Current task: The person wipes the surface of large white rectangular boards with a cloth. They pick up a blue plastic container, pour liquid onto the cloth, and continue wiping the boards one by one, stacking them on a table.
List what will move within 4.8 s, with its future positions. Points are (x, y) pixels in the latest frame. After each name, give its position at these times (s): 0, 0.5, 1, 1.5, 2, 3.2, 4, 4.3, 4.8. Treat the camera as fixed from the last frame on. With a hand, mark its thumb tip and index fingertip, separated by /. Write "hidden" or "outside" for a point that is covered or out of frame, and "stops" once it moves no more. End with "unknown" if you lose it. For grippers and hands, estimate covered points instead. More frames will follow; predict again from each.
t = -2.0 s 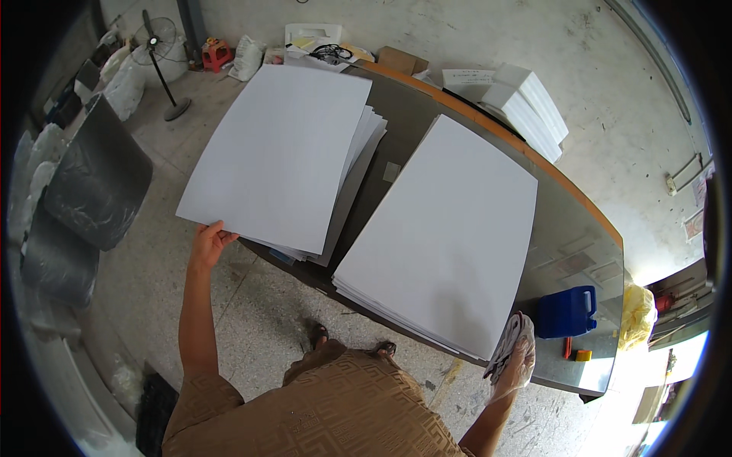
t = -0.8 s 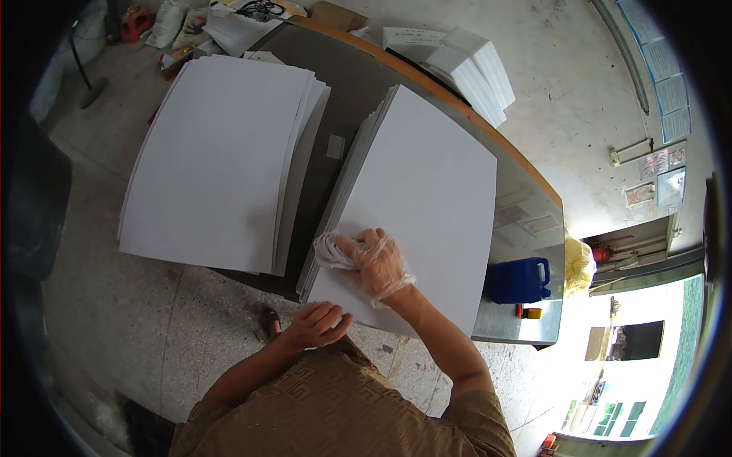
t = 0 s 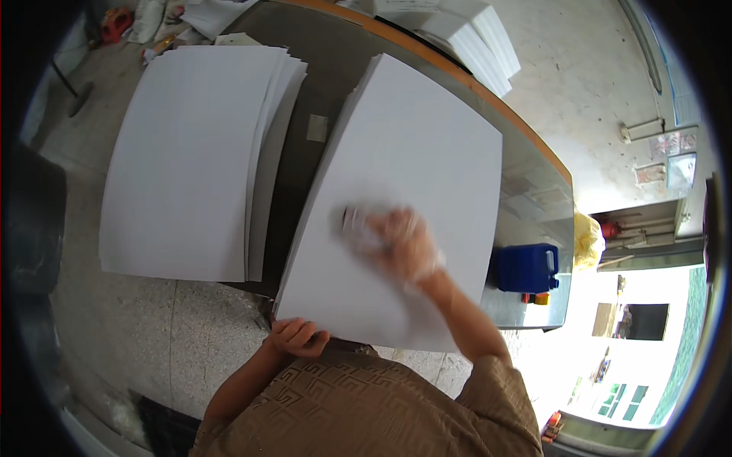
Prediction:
crumpled grey-white cloth: (364, 227) (393, 126) (424, 182) (431, 213) (446, 163) (443, 304) (464, 341) (465, 339) (464, 351)
large white rectangular board: (398, 200) (394, 194) (398, 199) (406, 200) (411, 204) (428, 217) (408, 228) (426, 230) (414, 230)
left hand: (324, 332)/(323, 336) (315, 337)/(317, 343) (322, 338)/(319, 335) (319, 337)/(309, 336) (305, 336)/(299, 334) (291, 329)/(293, 317) (265, 299)/(259, 274) (266, 296)/(258, 278) (266, 292)/(264, 276)
right hand: (362, 245)/(366, 212) (394, 141)/(403, 119) (421, 198)/(432, 174) (432, 227)/(438, 198) (446, 180)/(455, 159) (440, 315)/(452, 292) (484, 333)/(473, 315) (480, 331)/(466, 321) (478, 343)/(470, 331)

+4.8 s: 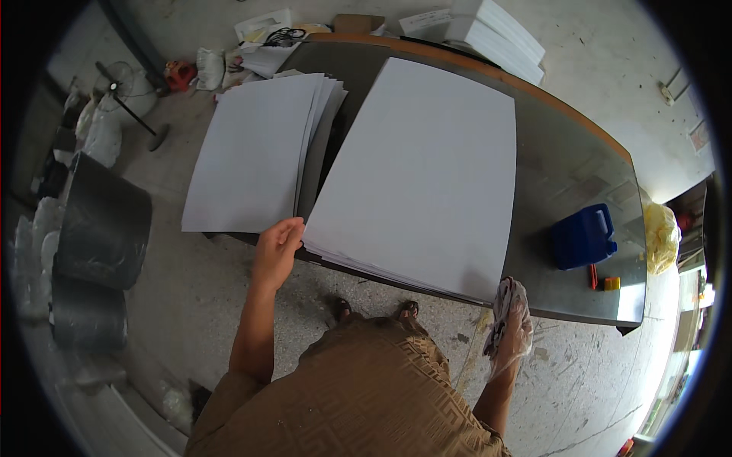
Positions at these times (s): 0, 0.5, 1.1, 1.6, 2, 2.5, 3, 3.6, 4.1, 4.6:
large white rectangular board: (421, 174) (418, 175) (431, 177) (436, 176) (443, 178) (452, 179) (452, 180) (442, 174) (440, 175) (433, 174)
left hand: (299, 225)/(303, 219) (306, 235)/(302, 217) (312, 248)/(304, 220) (347, 270)/(349, 255) (446, 290)/(459, 278) (447, 287)/(456, 279) (449, 293)/(447, 289) (432, 301)/(435, 291) (419, 310)/(424, 301) (423, 313)/(430, 303)
right hand: (517, 302)/(510, 292) (530, 298)/(519, 284) (534, 297)/(513, 286) (539, 300)/(519, 288) (536, 306)/(515, 293) unknown

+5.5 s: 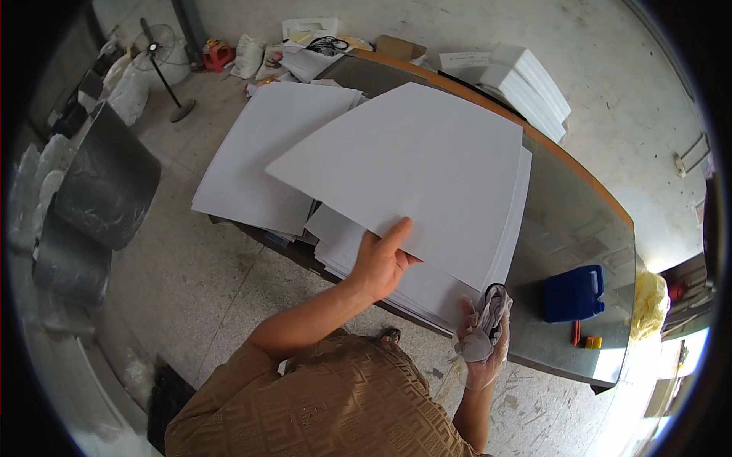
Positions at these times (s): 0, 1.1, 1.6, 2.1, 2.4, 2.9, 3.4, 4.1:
crumpled grey-white cloth: (486, 321) (468, 315) (482, 320) (499, 301) (393, 219) (351, 241) (432, 98) (384, 288)
large white rectangular board: (421, 174) (278, 158) stops
large white rectangular board: (432, 286) (421, 190) (425, 199) (433, 198) (420, 193) (412, 183) (411, 173) (426, 170)
left hand: (401, 223)/(411, 212) (261, 216)/(265, 208) (288, 234)/(277, 218) (353, 271)/(351, 254) (362, 286)/(365, 269) (362, 296)/(368, 288) (362, 302)/(367, 295) (363, 310)/(362, 293)
right hand: (507, 311)/(491, 297) (492, 303)/(470, 296) (504, 309)/(485, 297) (514, 288)/(502, 276) (396, 237)/(403, 207) (357, 258)/(355, 228) (427, 102)/(438, 94) (391, 303)/(392, 274)

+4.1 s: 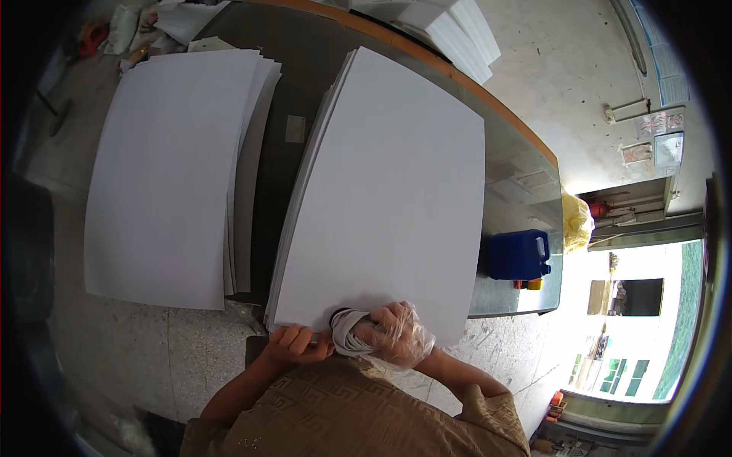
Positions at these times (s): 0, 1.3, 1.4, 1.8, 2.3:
crumpled grey-white cloth: (351, 330) (421, 188) (439, 111) (436, 213) (453, 178)
large white rectangular board: (387, 192) (405, 190) (400, 188) (410, 202) (413, 193)
left hand: (331, 349)/(325, 335) (318, 352)/(308, 342) (317, 348)/(308, 341) (313, 355)/(301, 339) (315, 353)/(300, 339)
right hand: (362, 340)/(357, 317) (421, 201)/(429, 175) (432, 123)/(443, 108) (433, 229)/(444, 207) (450, 192)/(460, 170)

